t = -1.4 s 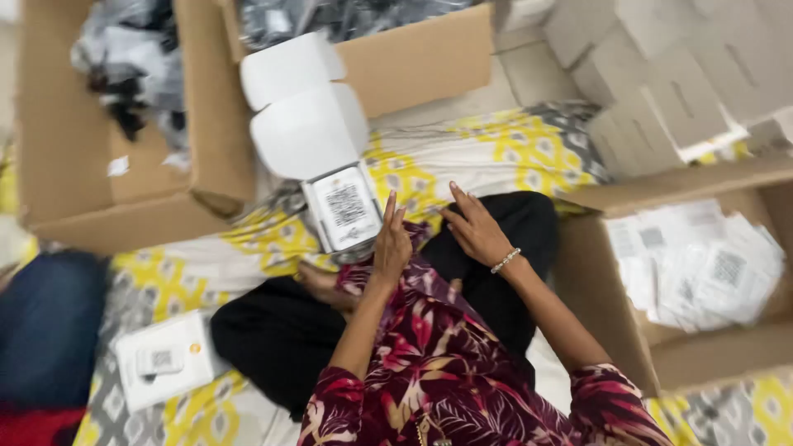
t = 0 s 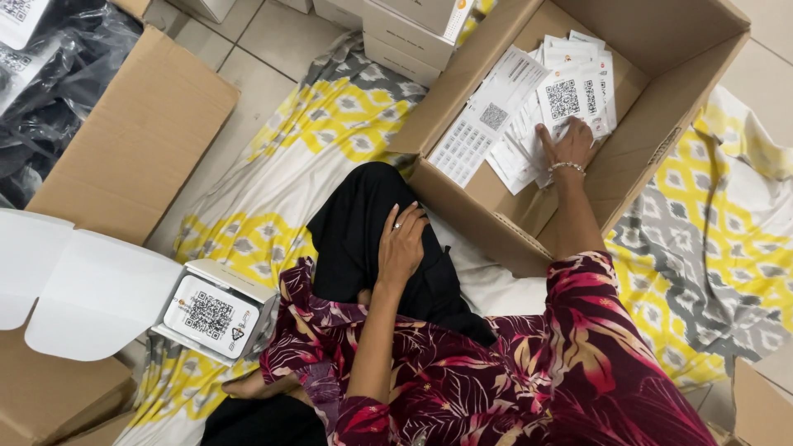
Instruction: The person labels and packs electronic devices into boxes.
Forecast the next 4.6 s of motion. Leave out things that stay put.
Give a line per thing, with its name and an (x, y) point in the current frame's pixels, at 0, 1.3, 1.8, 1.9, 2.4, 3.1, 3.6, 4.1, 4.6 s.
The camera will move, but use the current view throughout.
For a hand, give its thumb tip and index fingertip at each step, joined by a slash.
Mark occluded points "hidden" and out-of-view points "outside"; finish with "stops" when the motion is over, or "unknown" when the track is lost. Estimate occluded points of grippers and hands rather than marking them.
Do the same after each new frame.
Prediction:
white QR code card: (571, 102) (79, 388) outside outside outside stops
white product box: (174, 304) (174, 304) (174, 304) (174, 304) (174, 304) (201, 313) (209, 317) (210, 317) (204, 324)
left hand: (416, 228)/(425, 221) (256, 283)/(248, 265) (212, 359)/(202, 360) (201, 365)/(189, 371) (172, 372)/(177, 379) (164, 368)/(168, 371) (173, 369)/(146, 372) (226, 361)/(158, 372) (250, 337)/(209, 362)
right hand: (538, 128)/(572, 121) (300, 211)/(300, 188) (231, 321)/(227, 301) (230, 321)/(224, 300) (217, 301)/(221, 279) (200, 292)/(204, 283) (209, 301)/(205, 292) (225, 284)/(212, 275) (78, 357)/(124, 349)

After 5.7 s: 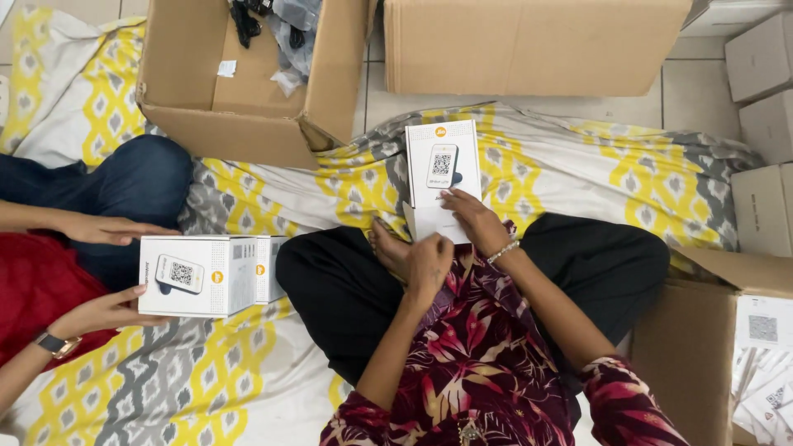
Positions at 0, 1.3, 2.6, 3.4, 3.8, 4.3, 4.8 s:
white product box: (444, 177) (466, 198) (462, 212) (471, 239) (495, 249) (662, 132) outside
left hand: (449, 239)/(445, 250) (434, 183)/(428, 210) (432, 245)/(432, 208) (452, 278)/(454, 250) (466, 284)/(479, 283) (536, 216)/(532, 185) (520, 215)/(519, 190)
right hand: (454, 216)/(445, 204) (499, 183)/(512, 212) (486, 248)/(490, 208) (515, 241)/(507, 223) (534, 259)/(519, 248) (693, 175)/(648, 159) outside

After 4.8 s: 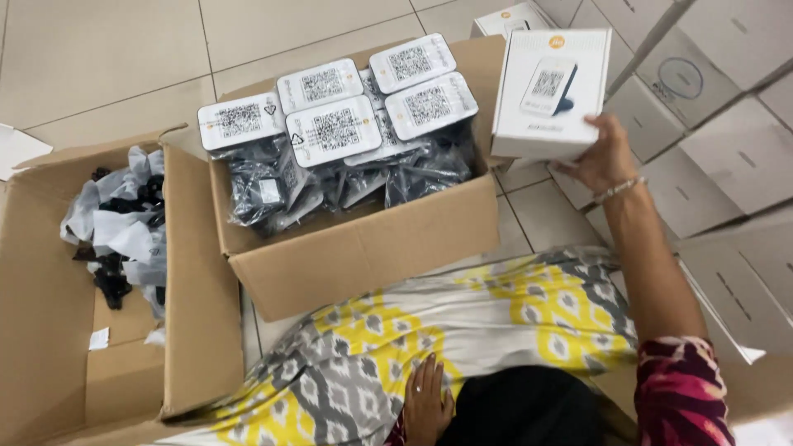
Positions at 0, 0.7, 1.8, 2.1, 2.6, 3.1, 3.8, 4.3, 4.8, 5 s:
white product box: (551, 93) (541, 50) hidden hidden hidden hidden hidden hidden hidden hidden
left hand: (448, 390)/(438, 363) (454, 402)/(443, 371) (458, 398)/(447, 365) (455, 398)/(446, 364) (458, 397)/(447, 364) (458, 397)/(447, 365) (461, 400)/(451, 370) (381, 259)/(354, 230) (380, 229)/(352, 218) (373, 227)/(346, 216)
right hand: (590, 119)/(569, 114) (570, 49)/(591, 57) (535, 109)/(556, 100) (537, 113)/(552, 103) (543, 114)/(555, 103) (548, 90)/(556, 74) (500, 92)/(518, 65) (547, 83)/(560, 79) (528, 59)/(540, 37) (532, 76)/(541, 61)

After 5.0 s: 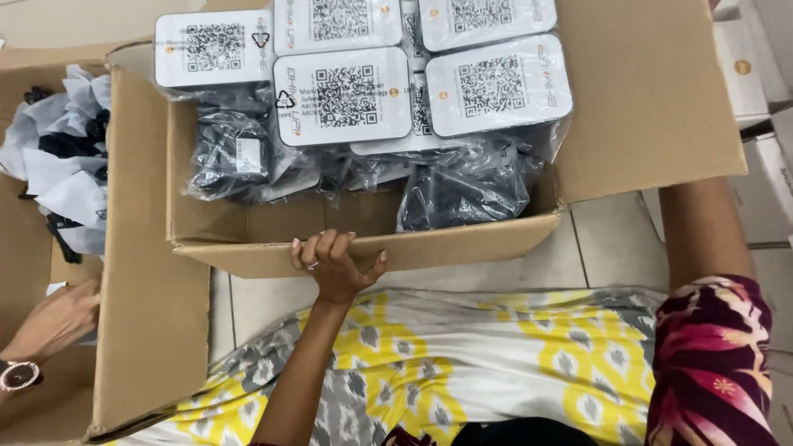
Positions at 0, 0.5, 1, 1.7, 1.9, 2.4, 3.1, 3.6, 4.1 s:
cardboard carton of bagged devices: (365, 142) (366, 135) (367, 147) (359, 257) (352, 311) (364, 316) (381, 210) (387, 172) (391, 173)
left hand: (384, 250)/(349, 235) (381, 249)/(347, 233) (382, 255)/(349, 240) (381, 344)/(351, 333) (375, 389)/(344, 380) (379, 443)/(347, 414) (391, 306)/(367, 281) (402, 246)/(374, 219) (402, 250)/(373, 218)
right hand: (662, 49)/(684, 24) (741, 11)/outside unknown

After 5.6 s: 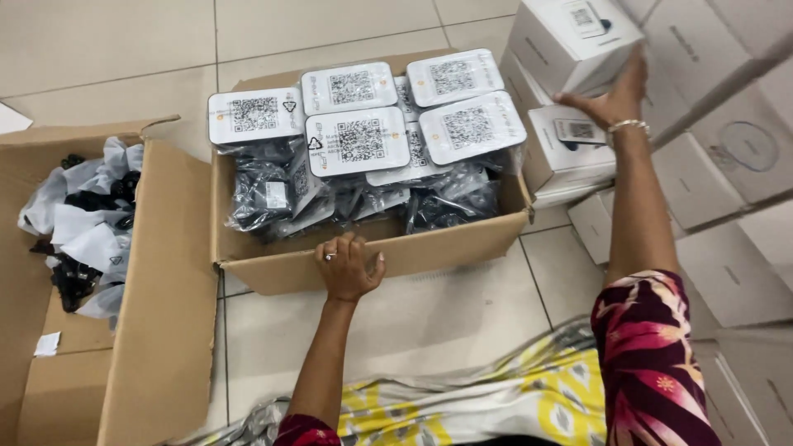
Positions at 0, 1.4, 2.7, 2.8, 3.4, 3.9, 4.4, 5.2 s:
cardboard carton of bagged devices: (369, 173) (365, 180) (380, 224) stops
left hand: (379, 254)/(361, 243) (381, 257)/(361, 241) outside outside outside/(358, 439) outside outside outside
right hand: (559, 105)/(640, 41) (502, 180)/(548, 156) outside outside (399, 441)/(409, 391) outside outside outside

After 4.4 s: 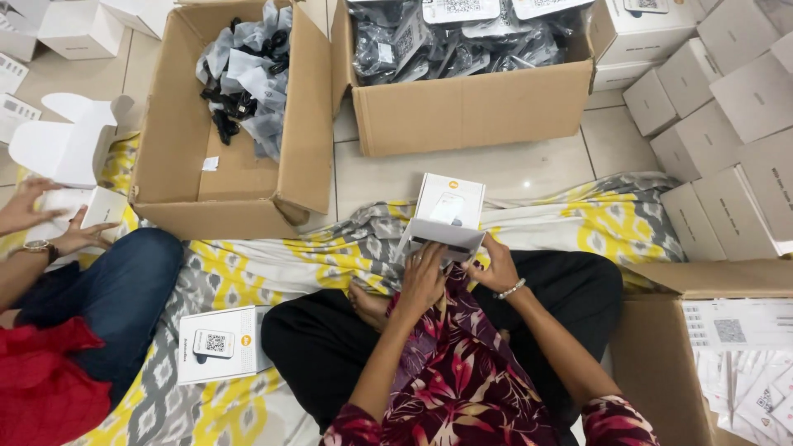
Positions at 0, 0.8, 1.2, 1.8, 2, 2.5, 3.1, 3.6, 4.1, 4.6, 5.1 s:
white product box: (444, 221) (438, 215) (443, 223) (445, 227) (444, 229) (441, 211) (436, 200) (432, 202) (443, 213) stops
bagged QR code device: (461, 7) (461, 7) (461, 7) (461, 7) (461, 7) (461, 7) outside outside (506, 166) (453, 264) (454, 296)
left hand: (441, 271)/(441, 248) (457, 279)/(444, 254) (458, 287)/(447, 275) (467, 292)/(454, 262) (474, 292)/(448, 257) (474, 282)/(454, 255) (475, 283)/(457, 253) (476, 277)/(456, 253) (471, 272)/(465, 255) (454, 260)/(447, 241) (447, 299)/(444, 293)
right hand: (458, 269)/(468, 233) (505, 163)/(503, 159) (455, 223)/(450, 196) (441, 234)/(441, 198) (441, 235)/(438, 199) (463, 103)/(460, 104) outside/(444, 15) (478, 18)/(474, 35) (538, 178)/(519, 177) (476, 276)/(472, 251) (465, 308)/(463, 284)

